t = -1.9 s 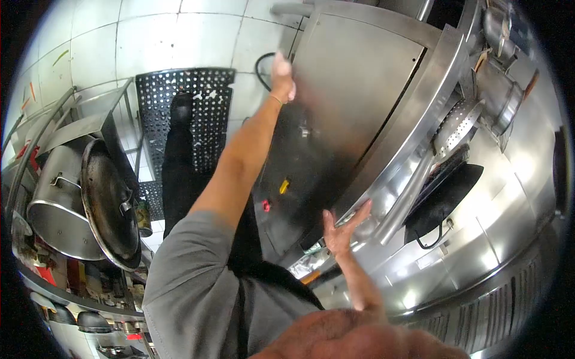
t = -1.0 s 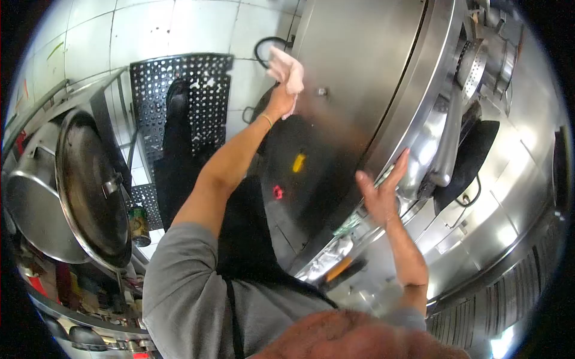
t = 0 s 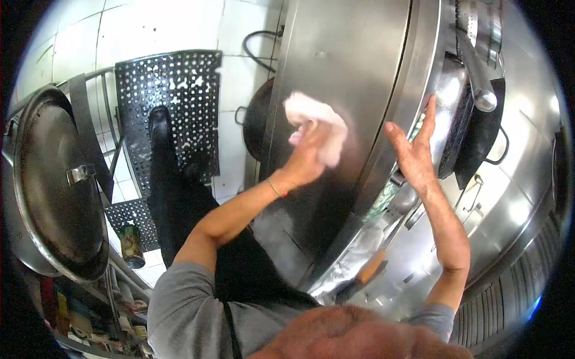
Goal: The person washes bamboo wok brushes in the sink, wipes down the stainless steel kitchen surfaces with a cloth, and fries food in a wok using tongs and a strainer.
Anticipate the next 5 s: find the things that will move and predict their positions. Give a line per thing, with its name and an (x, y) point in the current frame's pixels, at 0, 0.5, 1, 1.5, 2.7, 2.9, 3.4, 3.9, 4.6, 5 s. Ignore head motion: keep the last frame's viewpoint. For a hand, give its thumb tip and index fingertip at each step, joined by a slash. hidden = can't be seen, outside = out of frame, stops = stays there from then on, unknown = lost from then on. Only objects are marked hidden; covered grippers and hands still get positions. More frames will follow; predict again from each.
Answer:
pink cloth: (316, 121) (351, 100) (287, 92) (262, 104) (287, 120) (295, 97) (335, 119) (306, 208) (258, 293) (331, 322)
left hand: (327, 144)/(335, 120) (361, 141)/(372, 111) (298, 112)/(296, 101) (279, 108)/(281, 109) (303, 156)/(303, 144) (315, 112)/(307, 102) (353, 162)/(358, 128) (316, 227)/(318, 215) (263, 301)/(255, 281) (325, 334)/(317, 329)
right hand: (389, 126)/(434, 101) (389, 126)/(436, 101) (389, 125)/(436, 103) (388, 126)/(434, 103) (389, 125)/(436, 102) (389, 122)/(435, 101) (387, 125)/(434, 102) (393, 128)/(436, 100) (324, 327)/(311, 308) (324, 326)/(309, 313)

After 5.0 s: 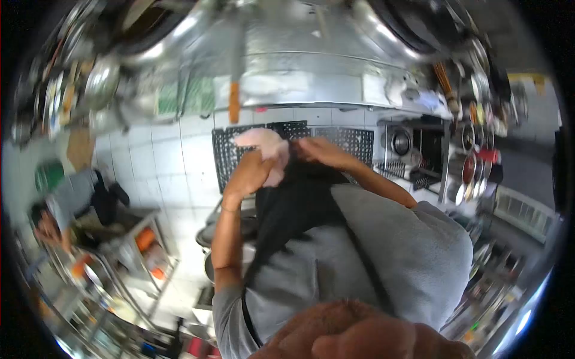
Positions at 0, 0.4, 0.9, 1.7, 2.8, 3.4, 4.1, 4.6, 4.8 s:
pink cloth: (268, 148) (330, 101) (342, 90) (287, 181) (298, 110) (301, 111) (250, 115) (250, 112) (258, 116)
left hand: (270, 160)/(267, 162) (325, 93)/(329, 77) (325, 71)/(318, 72) (318, 157)/(317, 156) (339, 119)/(341, 116) (340, 124)/(341, 124) stops
right hand: (303, 141)/(294, 144) (338, 121)/(350, 104) (349, 126)/(352, 116) (294, 198)/(293, 177) (290, 103)/(300, 106) (297, 106)/(299, 104) (235, 111)/(240, 110) (235, 113)/(242, 108) (239, 111)/(244, 108)

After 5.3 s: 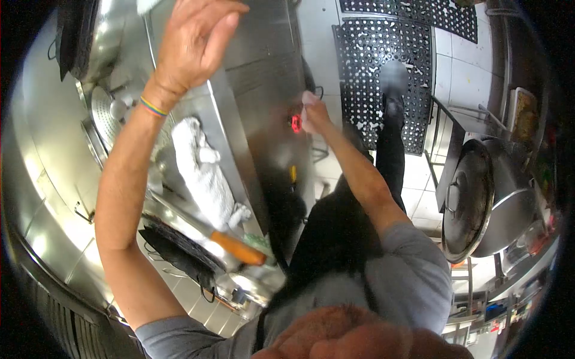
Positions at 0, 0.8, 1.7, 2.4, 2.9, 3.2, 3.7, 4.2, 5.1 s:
pink cloth: (308, 102) outside outside outside outside (288, 15) (288, 27) outside outside
left hand: (239, 13)/(246, 5) (229, 16)/(234, 7) (225, 16)/(238, 1) (227, 20)/(237, 5) (225, 22)/(237, 5) (225, 18)/(237, 3) (225, 16)/(233, 4) (220, 20)/(223, 8) unknown
right hand: (306, 104)/(304, 100) (237, 24)/(234, 10) outside outside outside (279, 21)/(285, 23) (283, 37)/(286, 38) outside outside

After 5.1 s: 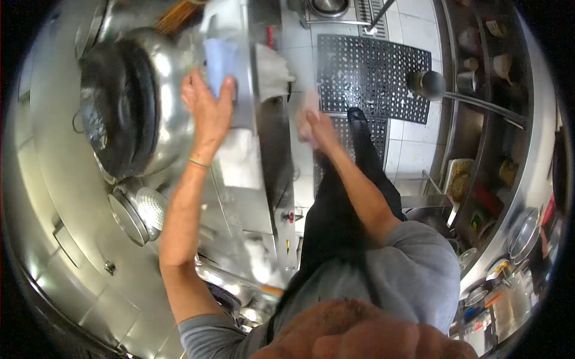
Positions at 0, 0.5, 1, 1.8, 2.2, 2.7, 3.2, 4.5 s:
pink cloth: (309, 115) (299, 53) (276, 23) (278, 36) (267, 19) (267, 33) (265, 23) (286, 141)
left hand: (231, 84)/(196, 68) (235, 63)/(207, 51) (231, 69)/(202, 55) (229, 67)/(205, 52) (231, 66)/(206, 51) (233, 69)/(207, 53) (234, 71)/(207, 54) (239, 70)/(204, 55)
right hand: (308, 113)/(303, 115) (292, 56)/(288, 60) (272, 26)/(271, 25) (272, 21)/(272, 20) (263, 11)/(264, 4) (257, 49)/(253, 38) (258, 14)/(262, 11) (276, 148)/(278, 140)

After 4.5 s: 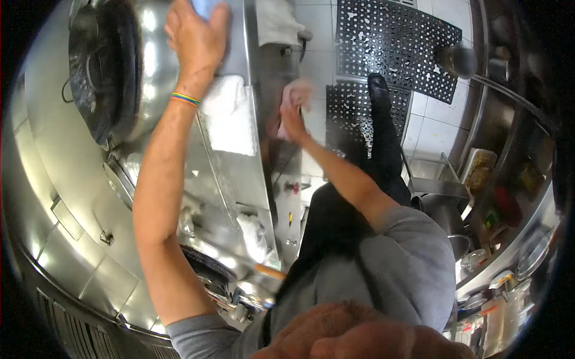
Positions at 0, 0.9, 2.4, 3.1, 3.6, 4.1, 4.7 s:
pink cloth: (295, 101) (301, 110) (247, 206) (294, 281) (337, 237) (405, 250) hidden
left hand: (227, 4)/outside (214, 8)/outside (243, 302)/(246, 288) (315, 345)/(320, 341) (387, 289)/(391, 286) (421, 302)/(421, 295) unknown
right hand: (282, 108)/(286, 99) (295, 103)/(292, 109) (247, 309)/(232, 298) (271, 317)/(267, 325) (310, 307)/(311, 302) (387, 319)/(400, 299) (374, 213)/(367, 207)

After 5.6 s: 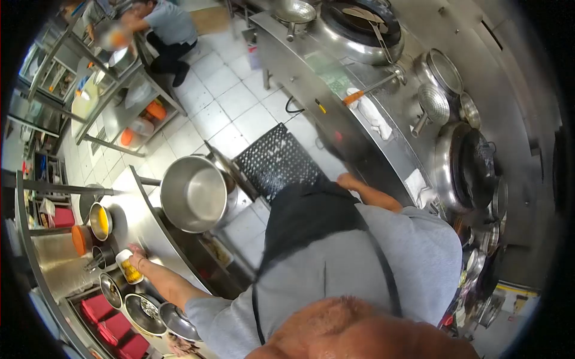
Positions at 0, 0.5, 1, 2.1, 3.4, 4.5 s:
metal tongs: (333, 67) (333, 67) (333, 67) (333, 67) (257, 40) hidden
left hand: (125, 256)/(130, 248) (137, 250)/(136, 251) (141, 257)/(144, 253) (259, 226)/(256, 226) (179, 264)/(182, 272) (180, 256)/(180, 265)
right hand: (335, 181)/(336, 181) (362, 96)/(362, 99) (377, 54)/(381, 50) (392, 121)/(402, 110) (259, 63)/(261, 61) (121, 263)/(121, 263)

